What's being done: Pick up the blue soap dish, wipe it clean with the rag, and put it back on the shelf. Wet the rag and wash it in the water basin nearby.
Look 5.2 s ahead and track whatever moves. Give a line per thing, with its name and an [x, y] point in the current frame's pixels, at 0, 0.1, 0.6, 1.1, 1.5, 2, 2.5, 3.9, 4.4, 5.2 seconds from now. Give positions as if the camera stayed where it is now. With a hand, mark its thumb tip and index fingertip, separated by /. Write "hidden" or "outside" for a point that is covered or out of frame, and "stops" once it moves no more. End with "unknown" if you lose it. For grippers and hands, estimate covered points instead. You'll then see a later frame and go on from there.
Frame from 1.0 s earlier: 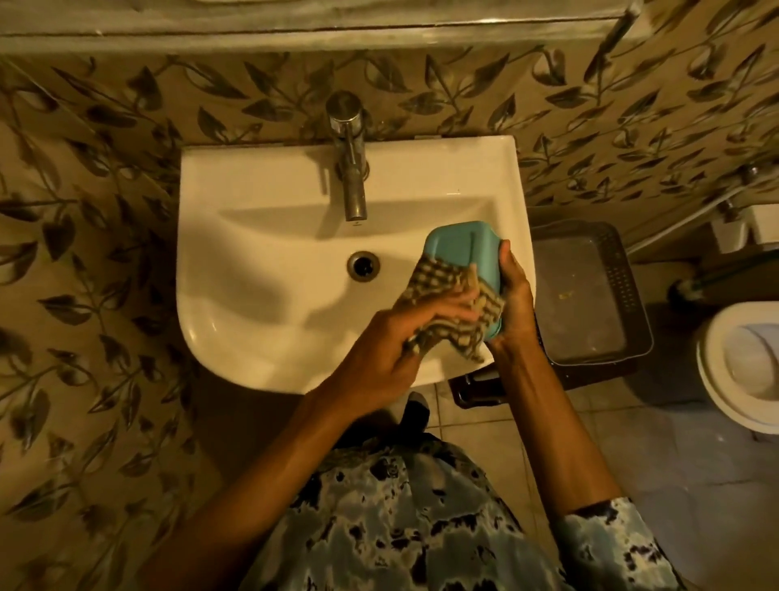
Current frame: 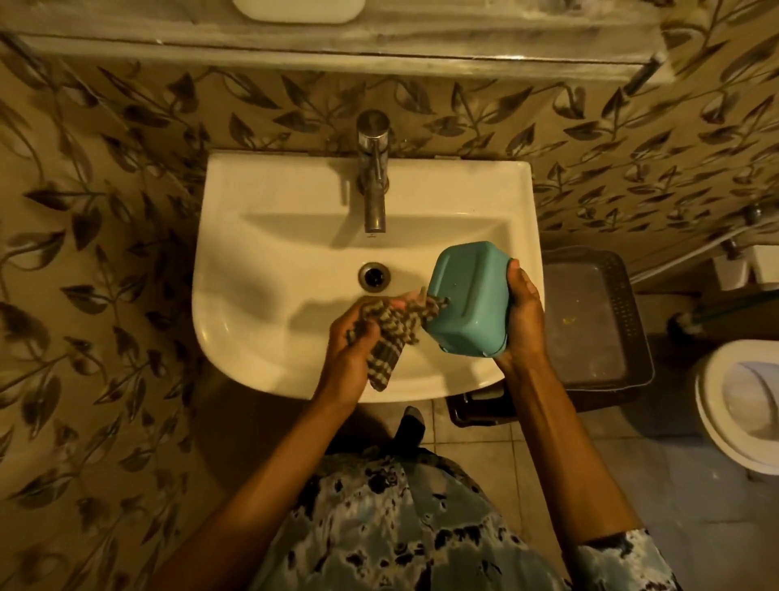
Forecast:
blue plastic soap dish: [469, 299] [457, 304] [488, 295] [441, 327] [443, 317] [422, 222] outside outside stops
checkered rag: [389, 334] [382, 297] [326, 281] [294, 165] [299, 174] [268, 177] [268, 177] [268, 177] [257, 164] [232, 317]
left hand: [381, 320]/[395, 299] [375, 280]/[386, 256] [301, 242]/[326, 239] [268, 147]/[290, 144] [287, 166]/[256, 152] [398, 231]/[395, 145] outside [318, 213]/[316, 207] [305, 227]/[278, 189] [303, 236]/[296, 263]
right hand: [508, 263]/[481, 263] [494, 264]/[473, 267] [516, 250]/[499, 256] [461, 278]/[445, 279] [452, 270]/[441, 272] [411, 253]/[388, 196] outside [359, 219]/[361, 198] [343, 262]/[342, 256] [331, 242]/[357, 221]

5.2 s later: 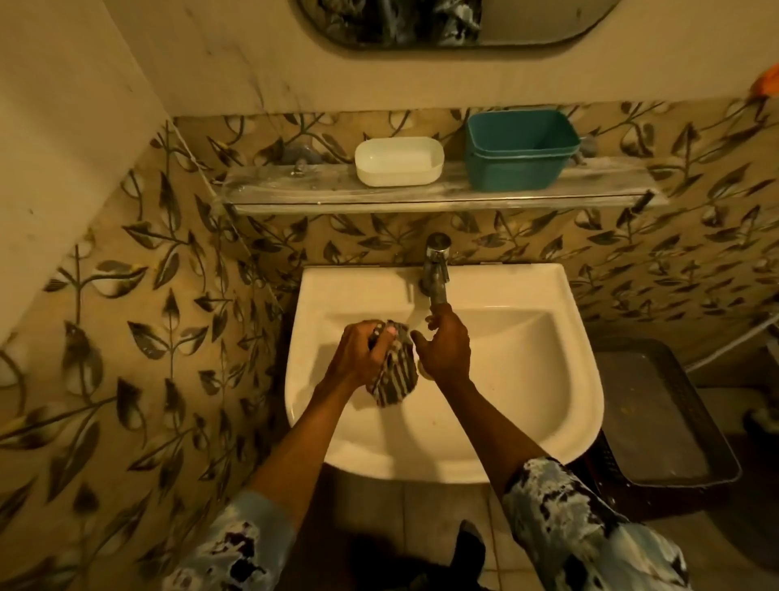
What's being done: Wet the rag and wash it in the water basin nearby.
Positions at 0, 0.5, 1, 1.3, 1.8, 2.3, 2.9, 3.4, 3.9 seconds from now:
checkered rag: [393, 364] [594, 417] outside outside outside [744, 400] [723, 388] [699, 386] [695, 390]
left hand: [391, 324]/[385, 346] [569, 378]/[577, 369] [701, 387]/[696, 411] [763, 426]/[755, 433] [702, 395]/[700, 396] [654, 396]/[650, 370] [641, 382]/[658, 370] [619, 396]/[599, 365] [630, 408]/[615, 407]
right hand: [409, 330]/[428, 313] [576, 376]/[555, 382] [743, 424]/[742, 418] outside outside [694, 436]/[706, 443] [675, 430]/[685, 433] [654, 429]/[653, 424] [623, 430]/[633, 417]

